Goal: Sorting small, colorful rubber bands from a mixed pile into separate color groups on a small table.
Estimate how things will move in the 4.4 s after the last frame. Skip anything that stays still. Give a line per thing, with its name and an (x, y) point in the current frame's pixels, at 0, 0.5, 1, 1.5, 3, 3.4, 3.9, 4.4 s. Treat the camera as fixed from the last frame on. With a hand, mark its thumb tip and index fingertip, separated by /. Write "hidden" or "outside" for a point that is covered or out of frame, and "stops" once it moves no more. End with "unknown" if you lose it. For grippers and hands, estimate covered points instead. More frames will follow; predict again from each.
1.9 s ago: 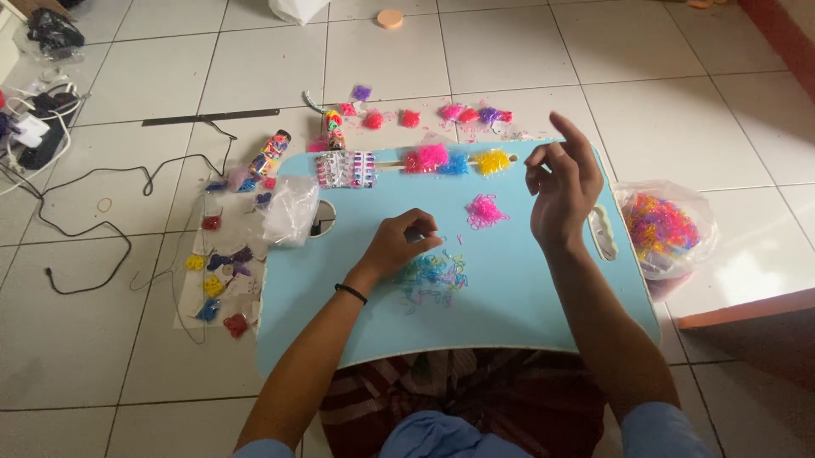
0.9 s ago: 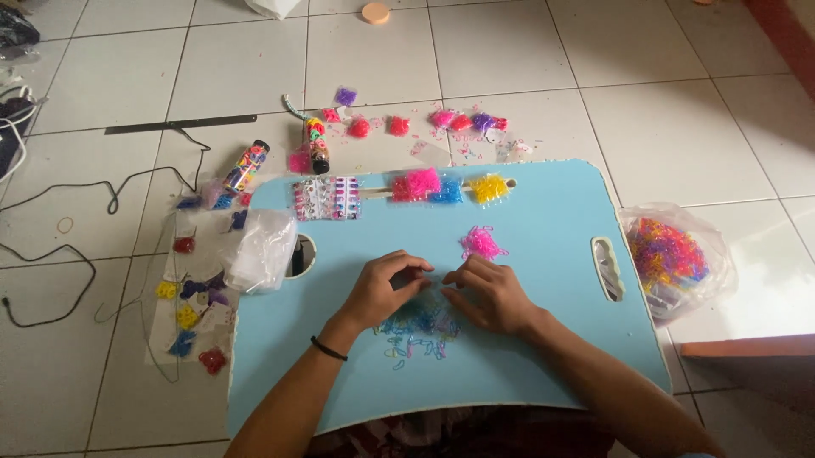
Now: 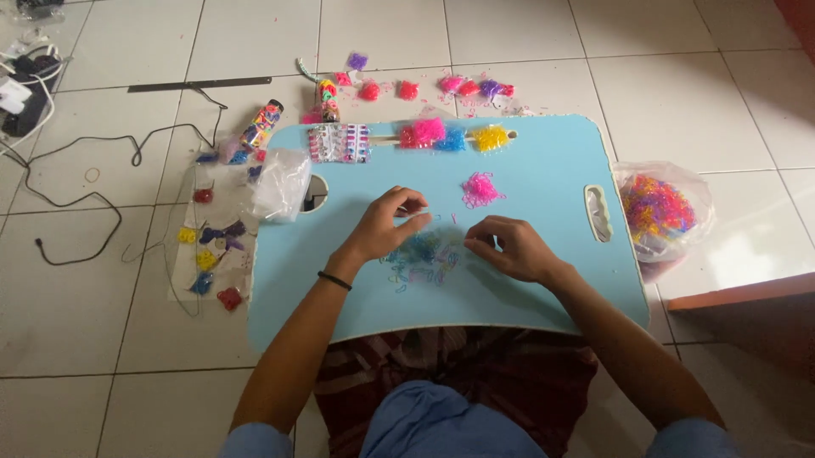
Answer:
pile of blue and yellow rubber bands: (420, 257) (420, 257) (438, 255) (441, 257) (438, 258) (423, 264) (421, 251) (421, 251)
left hand: (429, 224)/(424, 212) (427, 295)/(411, 238) (448, 257)/(455, 239) (434, 249)/(439, 241) (436, 252)/(430, 244) (439, 235)/(438, 233) (433, 220)/(430, 215) (429, 215)/(424, 217)
right hand: (472, 246)/(467, 240) (501, 267)/(497, 260) (487, 215)/(472, 201) (490, 230)/(472, 224) (468, 218)/(456, 218) (444, 242)/(440, 236) (471, 193)/(471, 188) (512, 166)/(511, 164)

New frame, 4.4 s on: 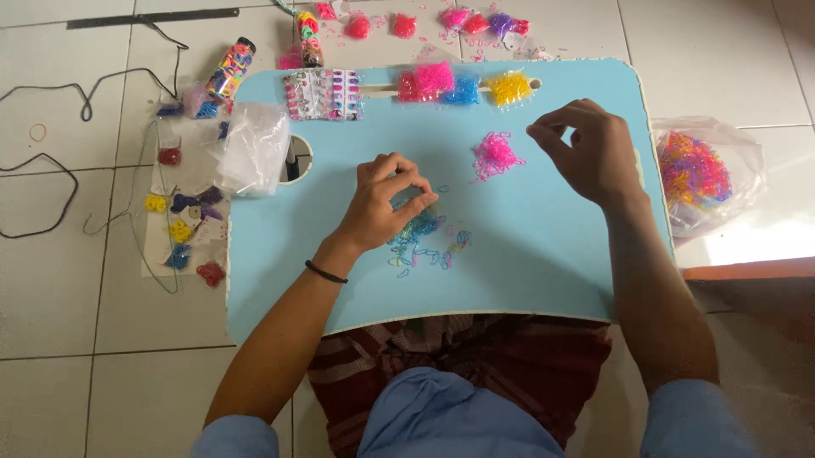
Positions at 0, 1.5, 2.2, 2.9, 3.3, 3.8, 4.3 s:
left hand: (433, 192)/(427, 194) (434, 212)/(434, 206) (437, 202)/(427, 208) (413, 186)/(433, 191) (405, 184)/(425, 195) (420, 198)/(432, 200) (445, 218)/(444, 215)
right hand: (532, 131)/(531, 129) (450, 215)/(449, 204) (502, 158)/(504, 131) (470, 248)/(464, 197) (452, 271)/(449, 216) (473, 251)/(463, 223) (449, 247)/(445, 222)

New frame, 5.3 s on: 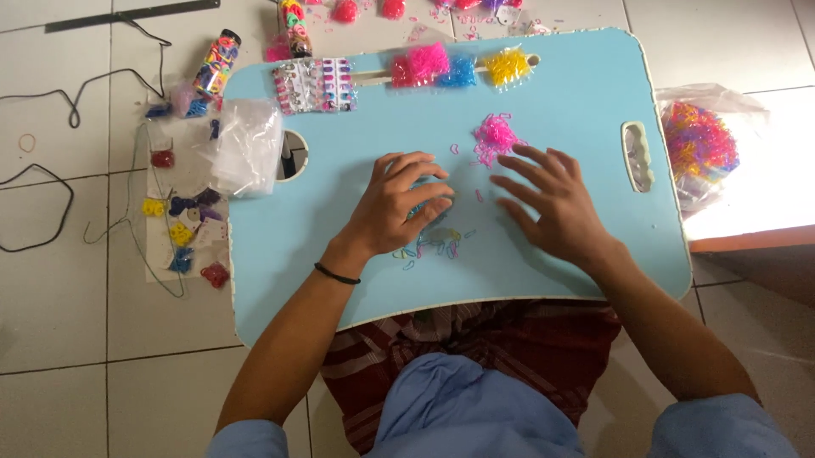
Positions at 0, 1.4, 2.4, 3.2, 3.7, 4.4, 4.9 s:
pile of blue and yellow rubber bands: (430, 234) (430, 234) (430, 234) (434, 213) (446, 205) (463, 208) (480, 244)
left hand: (449, 203)/(455, 193) (364, 143)/(389, 148) (439, 256)/(433, 261) (473, 253)/(460, 250) (463, 239)/(456, 242) (452, 223)/(452, 209) (466, 218)/(469, 200)
right hand: (495, 199)/(489, 182) (471, 252)/(475, 239) (474, 259)/(485, 255) (502, 189)/(503, 180) (500, 199)/(495, 192) (481, 238)/(478, 233) (483, 228)/(480, 221)

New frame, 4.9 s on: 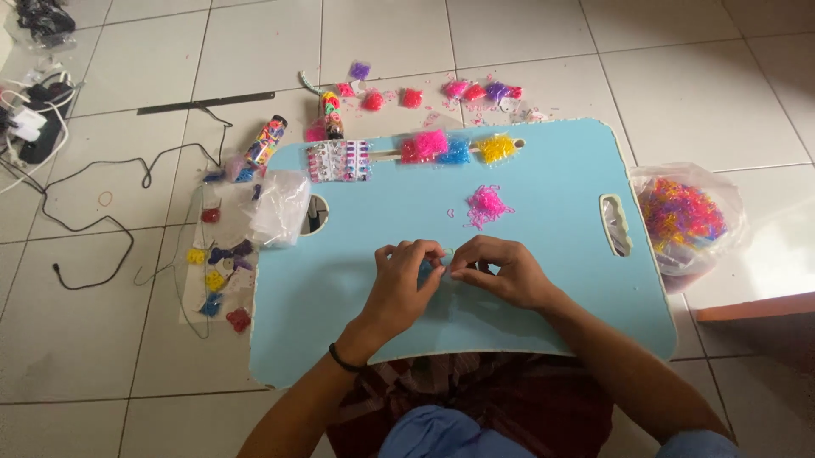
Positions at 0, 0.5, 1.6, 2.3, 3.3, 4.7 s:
left hand: (441, 269)/(444, 253) (461, 241)/(460, 228) (460, 235)/(464, 233) (461, 235)/(464, 233) (461, 237)/(462, 233) (423, 195)/(426, 204)
right hand: (456, 278)/(455, 272) (472, 243)/(471, 240) (477, 238)/(470, 240) (475, 236)/(470, 237) (469, 235)/(468, 232) (487, 202)/(489, 196)

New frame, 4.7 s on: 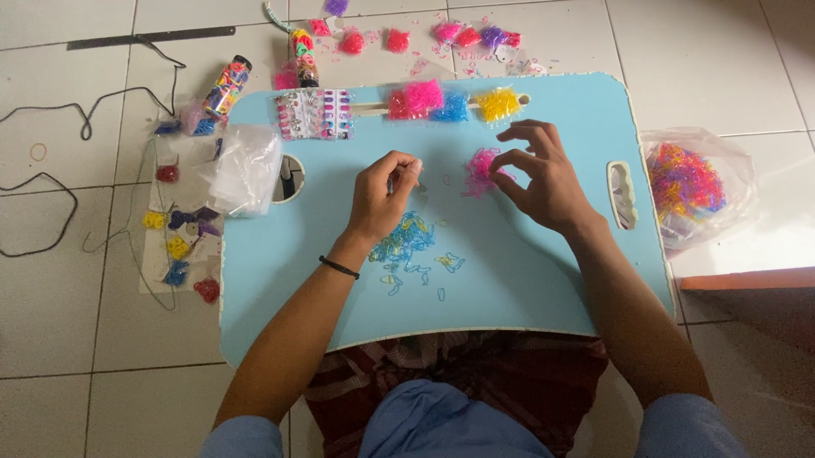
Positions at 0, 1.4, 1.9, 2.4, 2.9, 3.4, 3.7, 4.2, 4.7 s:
pile of blue and yellow rubber bands: (407, 243) (407, 243) (407, 243) (407, 243) (407, 243) (410, 249) (444, 257) (433, 249) (447, 243)
left hand: (419, 161)/(421, 171) (442, 185)/(447, 183) (374, 226)/(377, 218) (393, 251)/(387, 253) (375, 234)/(377, 234) (423, 287)/(381, 219) (477, 279)/(438, 206) (367, 249)/(348, 207) (476, 274)/(441, 225)
right hand: (490, 171)/(493, 164) (480, 176)/(482, 170) (480, 175)/(483, 165) (480, 177)/(481, 167) (481, 177)/(482, 168) (482, 178)/(482, 167) (478, 180)/(478, 167) (476, 180)/(477, 173) (481, 179)/(481, 174)

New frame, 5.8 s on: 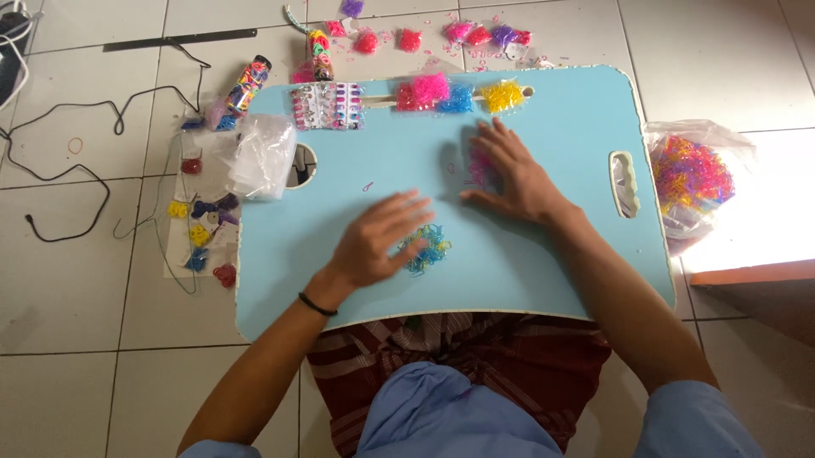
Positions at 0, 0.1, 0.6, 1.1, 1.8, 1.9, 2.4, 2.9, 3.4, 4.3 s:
pile of pink rubber bands: (481, 163) (475, 170) hidden hidden (493, 162) (488, 158) (490, 161) (492, 164) (494, 166) (500, 164)
single pink rubber band: (368, 187) hidden hidden hidden hidden hidden hidden hidden hidden (389, 214)
left hand: (426, 241)/(433, 213) (405, 209)/(409, 180) (393, 169)/(397, 149) (390, 168)/(394, 151) (390, 167)/(394, 150) (388, 167)/(393, 151) (386, 166)/(392, 150) (385, 166)/(392, 151) (383, 171)/(386, 155) (407, 246)/(391, 200)
right hand: (458, 193)/(465, 139) (445, 191)/(447, 148) (454, 178)/(443, 164) (473, 168)/(467, 161) (478, 186)/(466, 181) (487, 160)/(476, 160) (451, 160)/(457, 132) (473, 165)/(470, 158) (473, 174)/(473, 155) (481, 167)/(484, 150)

